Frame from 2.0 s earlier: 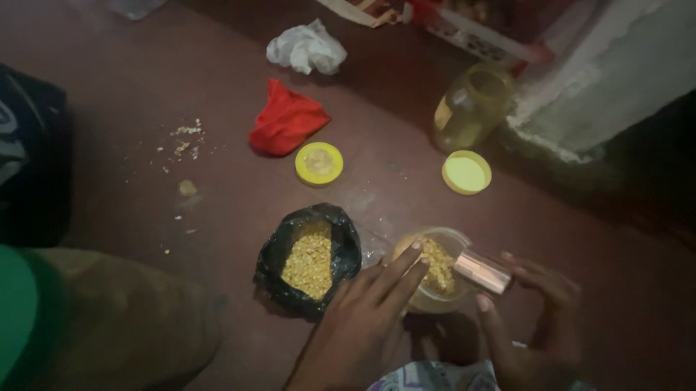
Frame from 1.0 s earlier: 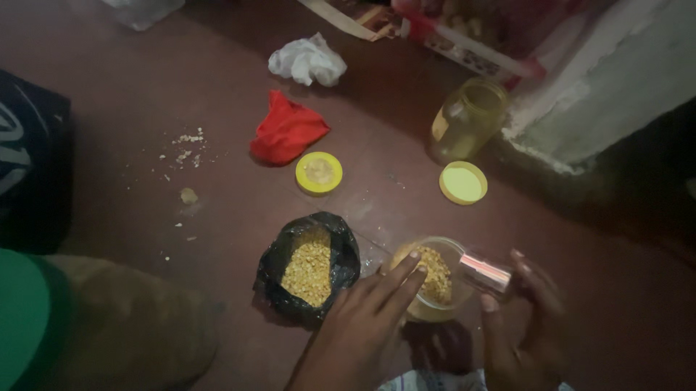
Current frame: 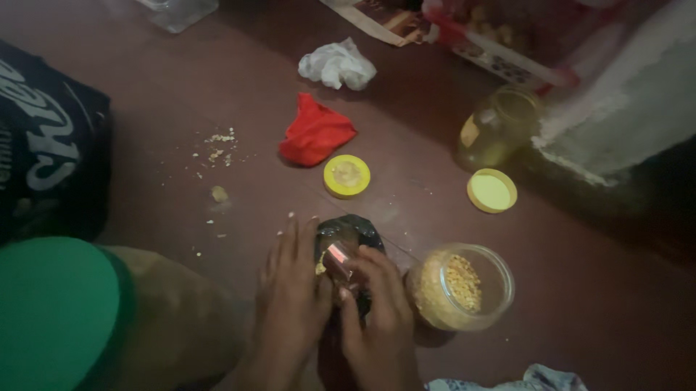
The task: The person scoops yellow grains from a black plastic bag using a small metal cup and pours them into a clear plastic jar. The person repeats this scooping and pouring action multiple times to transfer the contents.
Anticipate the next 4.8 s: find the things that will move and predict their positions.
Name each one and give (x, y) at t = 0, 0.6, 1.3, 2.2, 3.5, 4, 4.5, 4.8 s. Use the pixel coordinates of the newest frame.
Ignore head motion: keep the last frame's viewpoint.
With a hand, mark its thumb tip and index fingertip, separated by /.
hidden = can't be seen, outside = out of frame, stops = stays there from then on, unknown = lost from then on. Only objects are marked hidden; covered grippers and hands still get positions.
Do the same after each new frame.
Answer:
small metal cup: (341, 263) (349, 283) (338, 277) (335, 269) (523, 297) (526, 299) (530, 302) (525, 299)
left hand: (323, 279)/(311, 216) (319, 281)/(300, 242) (307, 289)/(303, 241) (298, 279)/(301, 239) (439, 345)/(462, 283) stops
right hand: (352, 297)/(357, 266) (354, 299)/(357, 280) (346, 299)/(353, 278) (350, 293)/(363, 274) (537, 321)/(540, 299) (535, 318)/(549, 291) (538, 319)/(553, 300) (539, 319)/(554, 297)

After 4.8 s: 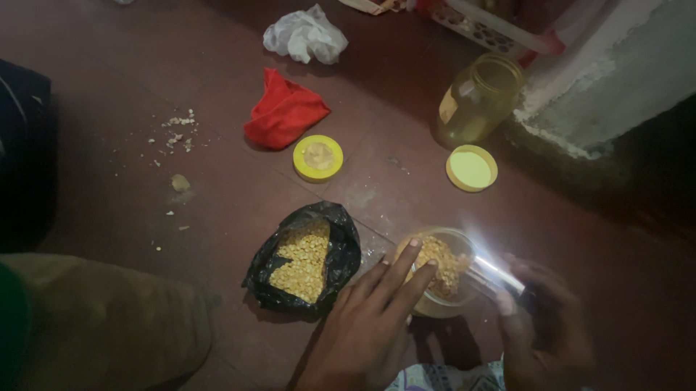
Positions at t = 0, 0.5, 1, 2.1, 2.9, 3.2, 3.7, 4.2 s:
small metal cup: (494, 279) (496, 278) (491, 277) (475, 276) (306, 276) (312, 283) (299, 282) (309, 278)
left hand: (404, 328)/(429, 264) (403, 333)/(428, 262) (403, 332)/(425, 263) (399, 331)/(426, 261) (287, 279)/(239, 231) (277, 288)/(263, 262) (270, 291)/(266, 256) (260, 286)/(264, 245)
right hand: (508, 300)/(524, 276) (504, 301)/(519, 275) (502, 302)/(514, 274) (492, 301)/(499, 273) (320, 305)/(321, 274) (324, 300)/(323, 265) (313, 294)/(309, 262) (313, 296)/(315, 264)

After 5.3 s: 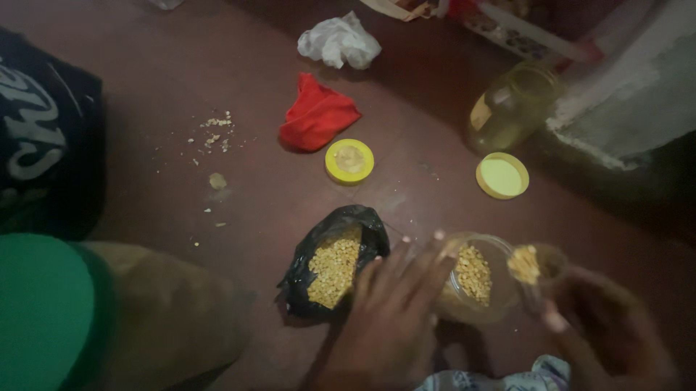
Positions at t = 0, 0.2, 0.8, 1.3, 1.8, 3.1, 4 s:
small metal cup: (533, 272) (539, 283) (545, 289) (541, 289) (545, 292) (540, 288) (366, 297)
left hand: (428, 323)/(446, 254) (422, 338)/(460, 267) (432, 330)/(458, 267) (431, 326)/(461, 267) (432, 326)/(463, 269) (430, 331)/(464, 269) (331, 238)/(338, 207)
right hand: (542, 309)/(550, 280) (559, 321)/(580, 292) (563, 318)/(576, 290) (554, 319)/(562, 289) (551, 320)/(560, 290) (549, 316)/(573, 286) (364, 323)/(378, 292)

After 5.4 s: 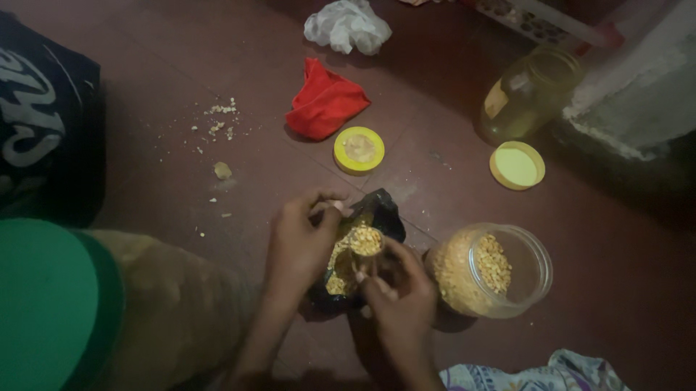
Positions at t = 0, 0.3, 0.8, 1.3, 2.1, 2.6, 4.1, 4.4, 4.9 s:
small metal cup: (367, 249) (404, 287) (564, 294) (570, 287) (572, 289) (570, 286) (559, 275) (500, 294) (358, 270)
left hand: (335, 204)/(343, 193) (372, 229)/(378, 200) (501, 337)/(496, 250) (489, 339)/(489, 259) (488, 339)/(488, 260) (486, 335)/(491, 260) (483, 335)/(492, 259) (389, 261)/(396, 209) (329, 238)/(326, 225)
right hand: (363, 277)/(381, 239) (400, 322)/(423, 272) (580, 329)/(600, 300) (579, 323)/(600, 293) (579, 318)/(603, 288) (580, 318)/(599, 288) (570, 307)/(605, 284) (490, 327)/(528, 293) (354, 286)/(368, 264)

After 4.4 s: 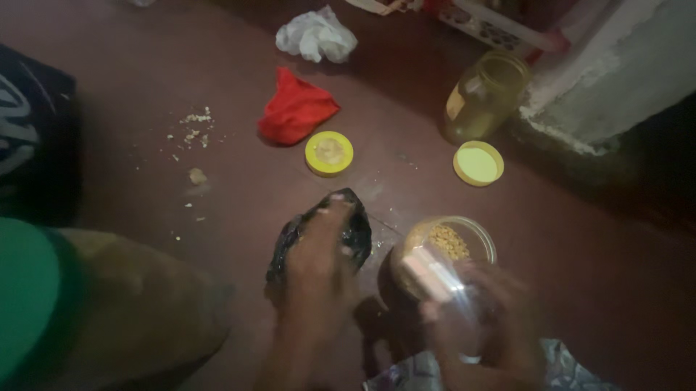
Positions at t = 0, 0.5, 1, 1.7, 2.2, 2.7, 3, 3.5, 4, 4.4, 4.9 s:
small metal cup: (437, 276) (318, 265) (313, 245) (337, 229) (509, 264) (509, 268) (515, 274) (505, 268) (523, 270) (518, 268) (501, 262)
left hand: (341, 252)/(345, 203) (291, 235)/(289, 224) (284, 220)/(281, 212) (283, 236)/(276, 197) (456, 326)/(451, 243) (448, 319)/(443, 243) (447, 315)/(441, 243) (437, 310)/(433, 237) stops
right hand: (430, 307)/(460, 273) (314, 279)/(327, 258) (312, 261)/(322, 238) (343, 270)/(362, 225) (524, 296)/(541, 266) (519, 298)/(534, 272) (513, 298)/(529, 272) (513, 297)/(527, 271) (514, 294)/(534, 268) (514, 296)/(546, 267) (508, 294)/(541, 269)

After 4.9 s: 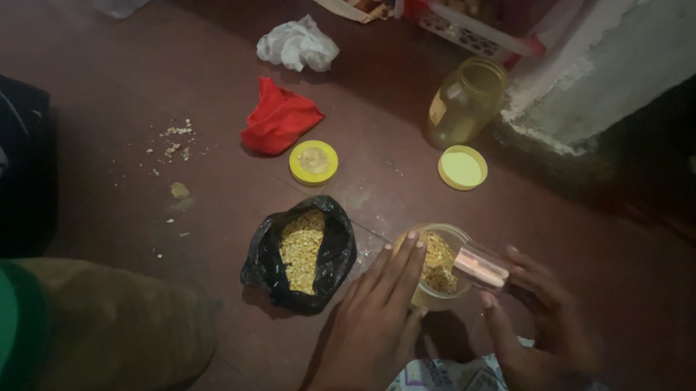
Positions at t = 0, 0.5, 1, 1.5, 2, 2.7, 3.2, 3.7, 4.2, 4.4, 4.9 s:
small metal cup: (482, 267) (482, 268) (474, 267) (340, 280) (309, 265) (307, 248) (315, 249) (492, 265) stops
left hand: (422, 315)/(417, 244) (419, 313)/(414, 244) (418, 310)/(414, 244) (286, 214)/(284, 180) (301, 211)/(300, 196) (289, 198)/(285, 191) (272, 232)/(278, 195) (406, 316)/(417, 262) (402, 318)/(413, 260) (396, 314)/(413, 260) (396, 314)/(413, 259)
right hand: (490, 300)/(521, 273) (484, 301)/(518, 271) (475, 299)/(502, 270) (338, 309)/(356, 274) (298, 278)/(318, 259) (300, 258)/(310, 232) (317, 282)/(335, 239) (489, 295)/(498, 258) (495, 293)/(511, 263) (497, 292)/(513, 264) (493, 293)/(508, 267)

